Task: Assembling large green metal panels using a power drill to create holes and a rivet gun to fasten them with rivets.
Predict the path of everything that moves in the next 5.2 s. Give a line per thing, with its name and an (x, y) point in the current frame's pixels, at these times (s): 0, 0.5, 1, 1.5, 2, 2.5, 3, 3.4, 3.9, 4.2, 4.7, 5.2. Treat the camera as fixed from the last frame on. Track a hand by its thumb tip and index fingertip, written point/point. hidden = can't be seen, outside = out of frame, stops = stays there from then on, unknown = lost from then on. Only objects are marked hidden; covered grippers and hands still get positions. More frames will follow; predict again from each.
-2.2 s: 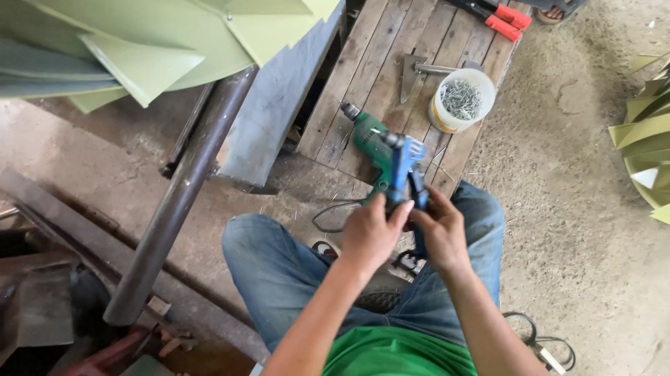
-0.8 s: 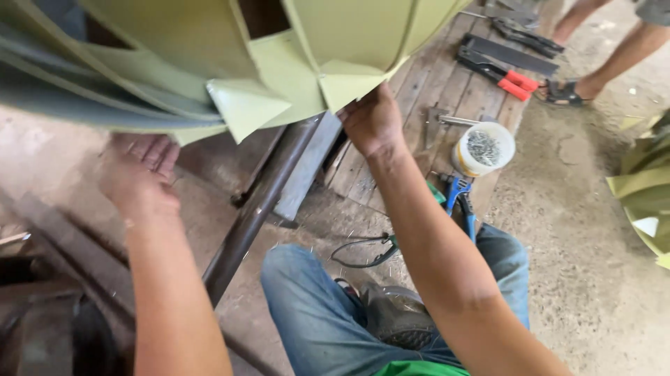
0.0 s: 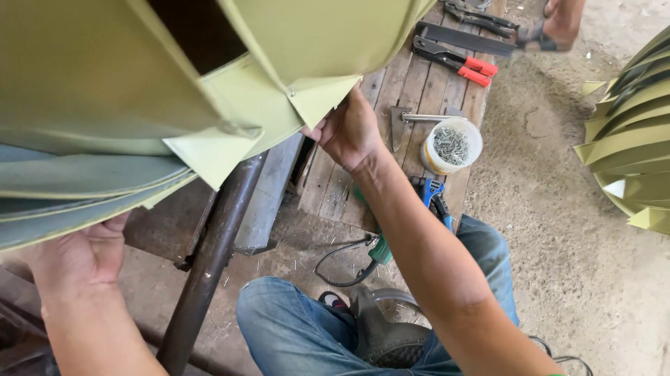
large green metal turbine vent assembly: (178, 89) (198, 69) (203, 72) (193, 83) (190, 86) (200, 91) (204, 84) (210, 76) (210, 76) (149, 129) (188, 115) (200, 106)
left hand: (48, 168)/(67, 152) (68, 182)/(107, 193) (81, 178)/(114, 190) (80, 177)/(105, 178) (80, 179)/(112, 183) (82, 181)/(115, 184) (207, 203)/(187, 204) (260, 183)/(249, 179) (223, 187)/(226, 205) (237, 178)/(254, 180) (307, 142)/(315, 134) (286, 123)/(289, 110)
right hand: (349, 77)/(309, 80) (349, 112)/(306, 121) (324, 107)/(285, 112) (321, 115)/(287, 122) (322, 115)/(290, 124) (321, 116)/(290, 123) (314, 127)/(290, 123) (302, 149)/(300, 135) (286, 158)/(290, 135) (255, 145)/(286, 120) (311, 131)/(322, 93) (291, 123)/(300, 80)

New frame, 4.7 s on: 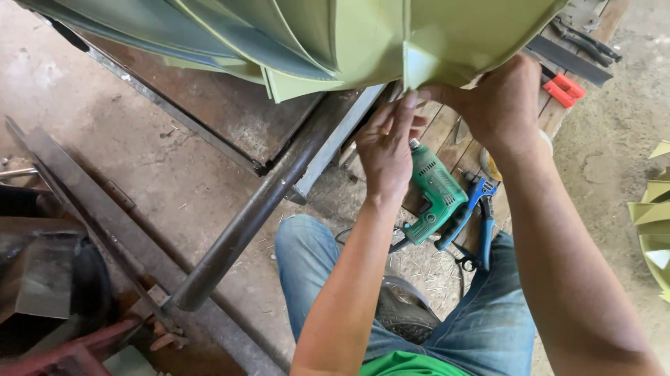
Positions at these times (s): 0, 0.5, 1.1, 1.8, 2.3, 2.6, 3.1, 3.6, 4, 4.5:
green power drill: (437, 189) (437, 189) (437, 189) (437, 189) (437, 189) (437, 189) (427, 191) (507, 209) (456, 203) (442, 193)
large green metal turbine vent assembly: (314, 40) (316, 39) (320, 40) (316, 41) (311, 43) (299, 41) (307, 19) (295, 23) (304, 17) (322, 28)
left hand: (410, 103)/(416, 99) (383, 84)/(384, 73) (356, 89)/(380, 84) (366, 83)/(383, 85) (375, 76)/(384, 77) (371, 87)/(379, 86) (368, 88)/(378, 86) (368, 77)/(378, 75) (381, 89)/(385, 80) (396, 88)/(397, 79)
right hand: (418, 94)/(443, 60) (394, 83)/(422, 41) (385, 78)/(421, 51) (389, 79)/(433, 52) (402, 85)/(446, 40) (437, 215)/(459, 224) (411, 216)/(438, 213) (524, 236)/(510, 202) (433, 248)/(486, 196) (418, 235)/(479, 185)

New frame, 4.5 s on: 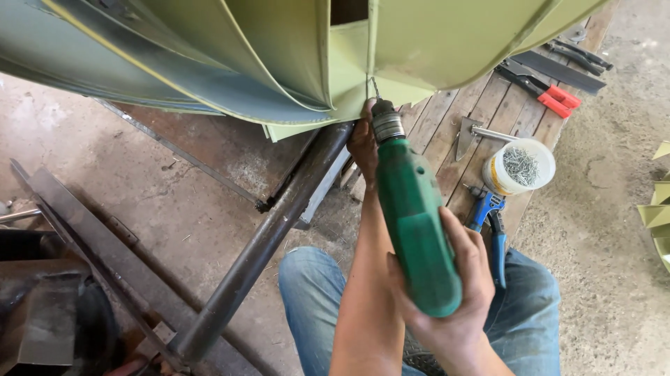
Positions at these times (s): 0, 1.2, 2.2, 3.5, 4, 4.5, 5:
blue hand rivet gun: (488, 216) (488, 216) (488, 216) (400, 136) (366, 111) (358, 109) (375, 121)
green power drill: (415, 217) (408, 200) (432, 194) (405, 235) stops
large green metal turbine vent assembly: (298, 57) (287, 64) (278, 57) (272, 55) (293, 53) (280, 52) (280, 52)
left hand: (375, 108)/(376, 99) (373, 112)/(388, 101) (341, 114)/(348, 100) (345, 103)/(358, 104) (355, 99)/(363, 94) (389, 98)/(364, 97) (377, 104)/(369, 113)
right hand: (397, 260)/(451, 208) (386, 253)/(437, 195) (442, 196)/(422, 205) (390, 153)/(408, 143) (372, 138)/(393, 112) (368, 156)/(383, 116) (388, 150)/(400, 126)

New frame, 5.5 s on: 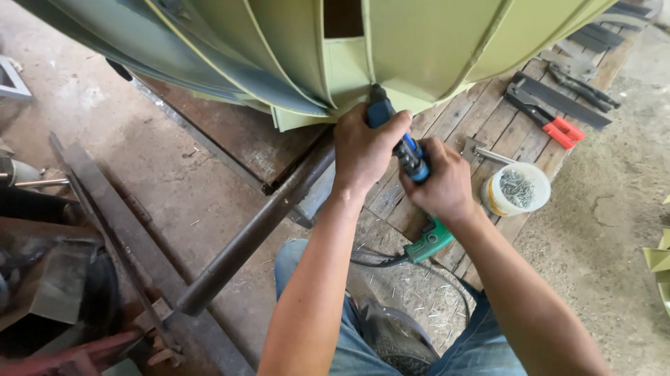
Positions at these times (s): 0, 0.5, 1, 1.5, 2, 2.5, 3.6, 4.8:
blue hand rivet gun: (398, 136) (400, 138) (431, 213) (485, 272) (473, 260) (483, 271) (479, 294) (460, 291)
left hand: (405, 112)/(388, 124) (410, 115)/(394, 126) (449, 248)/(433, 216) (478, 283)/(461, 275) (466, 275)/(447, 269) (483, 287)/(462, 283) (481, 338)/(462, 304) (441, 329)/(426, 301)
right hand: (402, 169)/(415, 147) (405, 171)/(415, 143) (400, 254)/(399, 237) (515, 222)/(517, 218) (548, 181)/(549, 183) (533, 249)/(515, 251) (466, 285)/(459, 286) (526, 276)/(546, 285)

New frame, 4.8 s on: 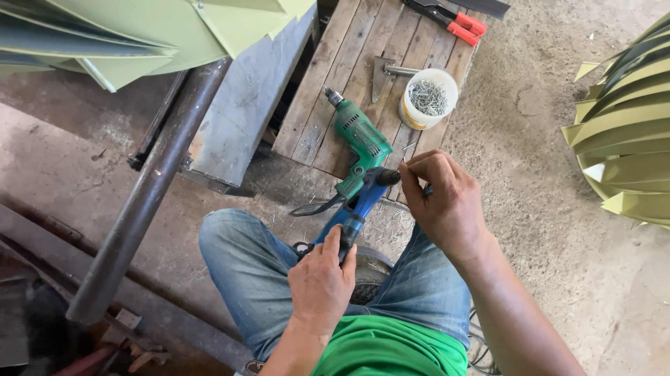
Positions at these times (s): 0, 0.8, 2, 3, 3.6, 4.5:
blue hand rivet gun: (359, 207) (371, 196) (349, 171) stops
large green metal turbine vent assembly: (141, 33) (141, 33) (139, 16) outside (132, 4) (152, 10)
left hand: (353, 248)/(336, 227) (364, 241)/(352, 226) (90, 114)/(92, 123) (101, 117)/(104, 128) (148, 110)/(164, 111) (108, 107)/(107, 112)
right hand: (401, 171)/(416, 172) (370, 222)/(365, 200) (299, 32)/(261, 22) (336, 50)/(316, 60) (240, 77)/(250, 49) (273, 69)/(284, 48)

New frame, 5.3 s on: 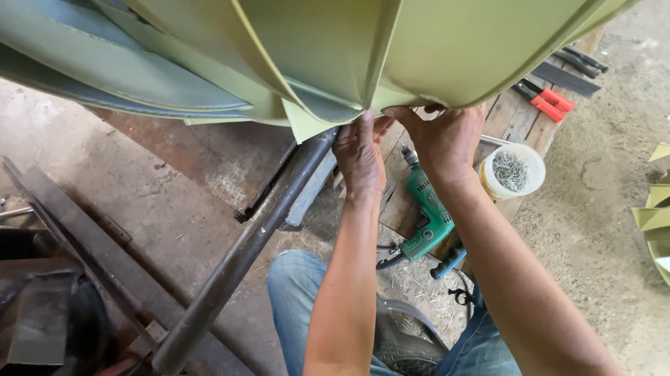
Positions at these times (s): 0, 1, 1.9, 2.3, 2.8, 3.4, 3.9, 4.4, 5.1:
green power drill: (428, 207) (428, 207) (435, 210) (481, 238) (447, 237) (439, 236) (422, 240) (426, 237) (480, 287)
large green metal turbine vent assembly: (304, 61) (302, 63) (324, 60) (280, 62) (293, 61) (295, 59) (298, 68) (298, 72) (335, 60)
left hand: (366, 110)/(370, 102) (373, 112)/(372, 108) (377, 127)/(374, 113) (367, 115)/(365, 102) (378, 118)/(379, 112) (386, 125)/(384, 112) (389, 126)/(382, 116) (393, 130)/(381, 123) (374, 126)/(370, 119)
right hand: (386, 110)/(413, 91) (389, 120)/(423, 96) (424, 226)/(440, 218) (492, 266)/(492, 225) (429, 279)/(477, 232) (418, 274)/(471, 231) (400, 280)/(446, 234) (409, 273)/(452, 229) (465, 314)/(519, 285)

